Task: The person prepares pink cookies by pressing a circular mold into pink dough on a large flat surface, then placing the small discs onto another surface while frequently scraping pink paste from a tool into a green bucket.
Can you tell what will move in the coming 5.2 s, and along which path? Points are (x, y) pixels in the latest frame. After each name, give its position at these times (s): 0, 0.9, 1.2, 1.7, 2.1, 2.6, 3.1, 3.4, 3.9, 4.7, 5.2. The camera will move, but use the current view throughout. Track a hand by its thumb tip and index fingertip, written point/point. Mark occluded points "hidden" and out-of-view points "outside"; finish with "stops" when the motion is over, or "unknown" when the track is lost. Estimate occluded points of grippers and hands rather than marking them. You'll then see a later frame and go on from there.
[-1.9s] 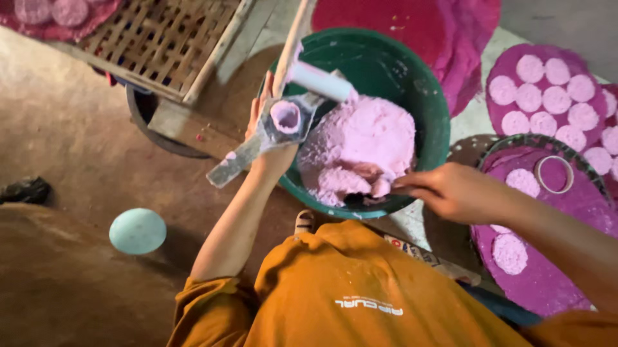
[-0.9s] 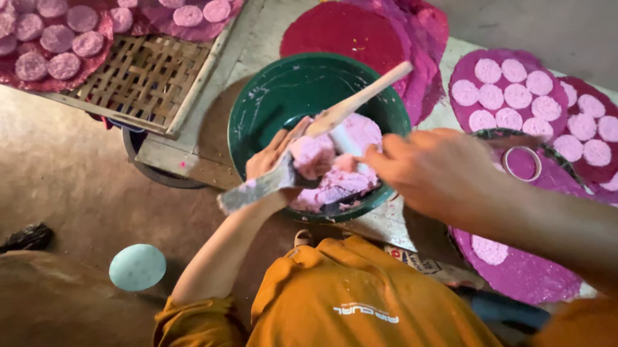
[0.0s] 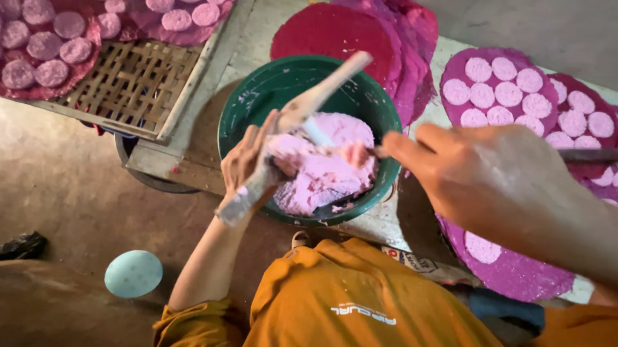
wooden dough press with brass barrel: (277, 149) (290, 146) (223, 125) (227, 113) (237, 106) (369, 174) (432, 263) (483, 261) (591, 269) (573, 252) (507, 236)
long wooden spatula: (381, 151) (402, 145) (360, 122) (321, 142) (297, 166) (313, 177) (330, 189) stops
white ring mold: (509, 163) (509, 163) (509, 163) (509, 163) (509, 163) (509, 163) (509, 163) (509, 163) (509, 163) (471, 207) (472, 205)
round purple mesh mat: (512, 227) (512, 227) (512, 227) (512, 227) (512, 227) (512, 227) (512, 227) (512, 227) (457, 225) (504, 216) (504, 216)
dark round plastic basket: (506, 208) (506, 208) (506, 208) (506, 208) (506, 208) (506, 208) (506, 208) (506, 208) (457, 218) (499, 226) (499, 226)
left hand: (296, 156)/(274, 106) (310, 149)/(288, 104) (254, 122)/(218, 88) (251, 112)/(214, 73) (246, 111)/(220, 81) (360, 216)/(379, 190) (425, 281)/(427, 260) (465, 281)/(482, 261) (432, 148)/(433, 135) (444, 221)/(464, 175) (505, 167)/(506, 159)
right hand: (441, 171)/(413, 152) (327, 160)/(326, 152) (396, 137)/(360, 118) (338, 164)/(329, 144) (320, 181)/(313, 164) (440, 153)/(421, 96) (508, 342)/(521, 322) (518, 292)/(577, 245) (584, 325)/(559, 277) (583, 313)/(539, 266) (578, 278)/(503, 265)

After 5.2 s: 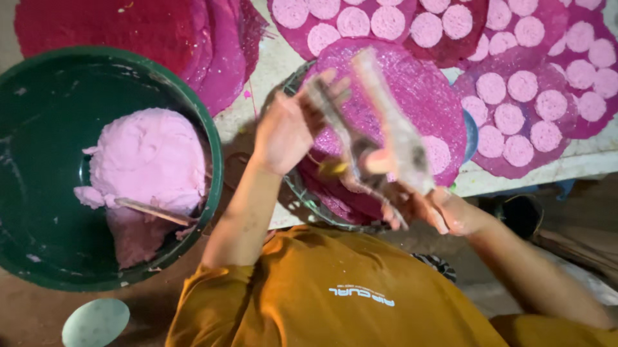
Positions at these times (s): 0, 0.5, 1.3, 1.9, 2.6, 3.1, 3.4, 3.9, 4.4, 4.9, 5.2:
wooden dough press with brass barrel: (372, 162) (363, 128) (350, 117) (352, 112) (396, 106) (464, 134) (455, 130) (352, 80) (347, 79) (336, 81) (343, 69)
white ring mold: (325, 144) (322, 144) (322, 144) (322, 144) (322, 144) (335, 127) (330, 104) stops
left hand: (303, 105)/(333, 74) (259, 85)/(277, 64) (244, 61)/(268, 57) (251, 52)/(275, 50) (315, 136)/(308, 85) (342, 148)/(321, 90) (340, 121)/(325, 65) (238, 16)/(268, 29) (250, 32)/(271, 46) (237, 18)/(258, 35) (249, 13)/(266, 27)
right hand: (441, 187)/(383, 191) (422, 133)/(407, 169) (383, 123)/(400, 154) (387, 120)/(399, 157) (453, 144)/(402, 145) (516, 181)/(447, 146) (506, 174)/(441, 153) (385, 77)/(401, 117) (376, 80)/(396, 109) (363, 84)/(379, 111) (372, 70)/(386, 95)

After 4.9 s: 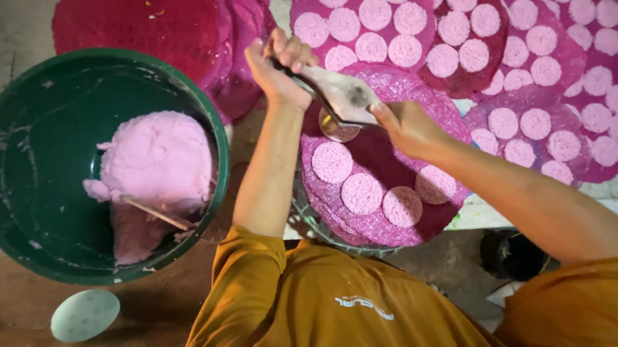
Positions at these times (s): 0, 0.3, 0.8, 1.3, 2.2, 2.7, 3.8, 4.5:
wooden dough press with brass barrel: (348, 101) (355, 90) (363, 92) (407, 79) (517, 196) (518, 202) outside outside
white ring mold: (339, 122) (339, 122) (339, 122) (339, 122) (337, 131) (356, 137) (370, 117) (370, 117)
left hand: (259, 39)/(278, 55) (271, 34)/(286, 49) (274, 38)/(309, 47) (317, 129)/(320, 114) (347, 150)/(325, 100) (363, 157)/(338, 105) outside/(204, 333) (14, 219)/(40, 206)
right hand: (373, 106)/(387, 132) (383, 93)/(394, 117) (387, 97)/(394, 117) (432, 106)/(414, 126) (530, 231)/(487, 206) (531, 235)/(483, 214) outside/(254, 338) (71, 170)/(46, 122)

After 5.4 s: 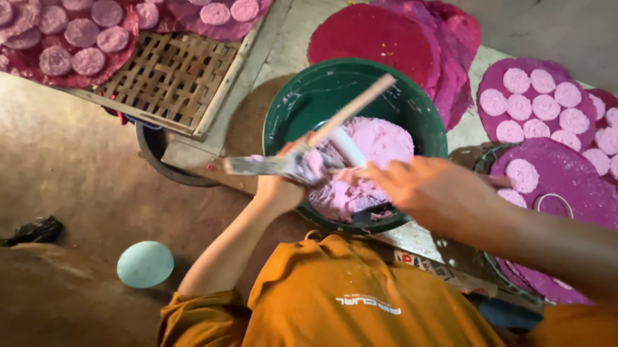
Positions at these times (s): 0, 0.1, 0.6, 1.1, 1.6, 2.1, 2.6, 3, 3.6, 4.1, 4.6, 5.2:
wooden dough press with brass barrel: (304, 162) (291, 143) (298, 131) (308, 129) (323, 141) (292, 149) (236, 118) (379, 182) (432, 238) (496, 265) outside outside
long wooden spatula: (372, 173) (395, 165) (381, 180) (377, 162) (396, 162) (403, 165) (413, 176) (433, 207) (330, 174) stops
white ring mold: (553, 211) (553, 211) (553, 211) (553, 211) (553, 211) (553, 211) (553, 211) (553, 211) (553, 211) (553, 211) (505, 221) (486, 174)
round purple mesh mat: (558, 217) (558, 217) (558, 217) (558, 217) (558, 217) (558, 217) (558, 217) (558, 217) (558, 217) (558, 217) (558, 217) (518, 235)
dark round plastic basket: (546, 224) (546, 224) (546, 224) (546, 224) (546, 224) (546, 224) (546, 224) (546, 224) (546, 224) (546, 224) (546, 224) (515, 242)
left hand: (320, 163)/(308, 129) (310, 151)/(299, 125) (316, 141)/(308, 121) (324, 137)/(308, 109) (327, 143)/(307, 94) (313, 154)/(300, 119) (266, 127)/(258, 111) (368, 215)/(380, 192) (416, 250)/(425, 233) (467, 282)/(477, 271) (503, 200)/(502, 200) (451, 158)/(454, 152)
right hand: (406, 191)/(371, 165) (445, 189)/(401, 155) (414, 209)/(396, 178) (398, 194)/(391, 169) (412, 172)/(403, 159) (430, 180)/(411, 154) (433, 198)/(408, 165) (480, 178)/(476, 109) (498, 278)/(518, 233) (546, 328)/(499, 267) outside/(609, 335) outside/(612, 333)

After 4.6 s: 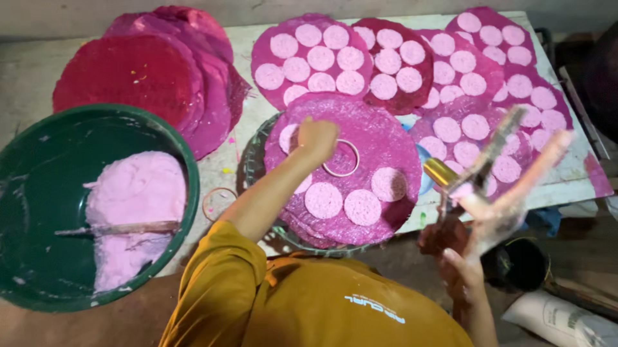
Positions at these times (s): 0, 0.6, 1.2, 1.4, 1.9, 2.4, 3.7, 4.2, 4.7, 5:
wooden dough press with brass barrel: (468, 198) (475, 201) (391, 174) (397, 177) (314, 197) (301, 163) (307, 159) (318, 155) (423, 166) (442, 174)
white ring mold: (340, 157) (315, 121) (292, 185) (295, 183) (298, 188) (298, 188) (298, 188) (298, 188) (313, 179) (347, 160)
dark round plastic basket: (326, 179) (329, 184) (352, 176) stops
left hand: (330, 139)/(331, 139) (275, 127)/(278, 119) (284, 210)/(286, 195) (291, 205)/(291, 199) (234, 129)/(286, 111) (212, 129)/(232, 123) (236, 116)/(249, 116) (236, 108)/(259, 104) (319, 200)/(313, 147) (352, 181)/(351, 130)
right hand: (449, 255)/(438, 213) (442, 252)/(441, 209) (380, 235)/(370, 201) (383, 235)/(375, 202) (369, 213)/(338, 241) (336, 164)/(347, 204) (335, 164)/(350, 191) (345, 170)/(346, 189) (457, 201)/(418, 181) (478, 207)/(432, 189)

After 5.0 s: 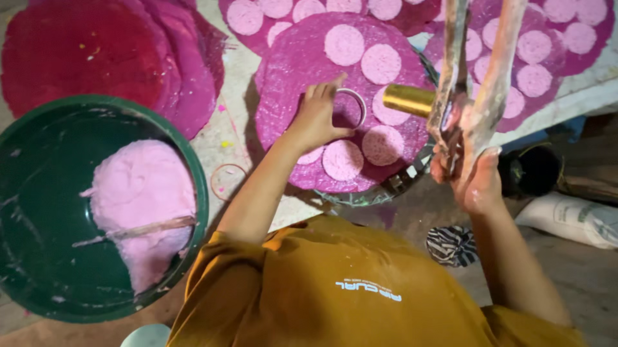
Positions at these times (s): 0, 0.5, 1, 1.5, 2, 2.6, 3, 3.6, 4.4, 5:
wooden dough press with brass barrel: (459, 114) (382, 124) (344, 103) (339, 92) (356, 90) (385, 79) (442, 103) (490, 143) (497, 139) (319, 296)
white ring mold: (345, 110) (345, 120) (345, 120) (345, 120) (345, 120) (345, 120) (345, 120) (345, 120) (330, 104) (269, 152)
left hand: (352, 136)/(343, 74) (276, 38)/(321, 38) (248, 67)/(272, 75) (245, 47)/(266, 59) (267, 39)/(287, 51) (336, 103)/(337, 96) (336, 136)/(341, 121) (342, 140)/(352, 113) (341, 129)/(307, 74) (324, 289)/(333, 261)
right hand: (506, 151)/(448, 132) (417, 120)/(408, 157) (374, 103)/(396, 137) (363, 99)/(373, 112) (381, 91)/(390, 106) (416, 91)/(419, 114) (465, 134)/(430, 148) (510, 171)/(465, 157) (515, 174)/(470, 153) (372, 316)/(362, 259)

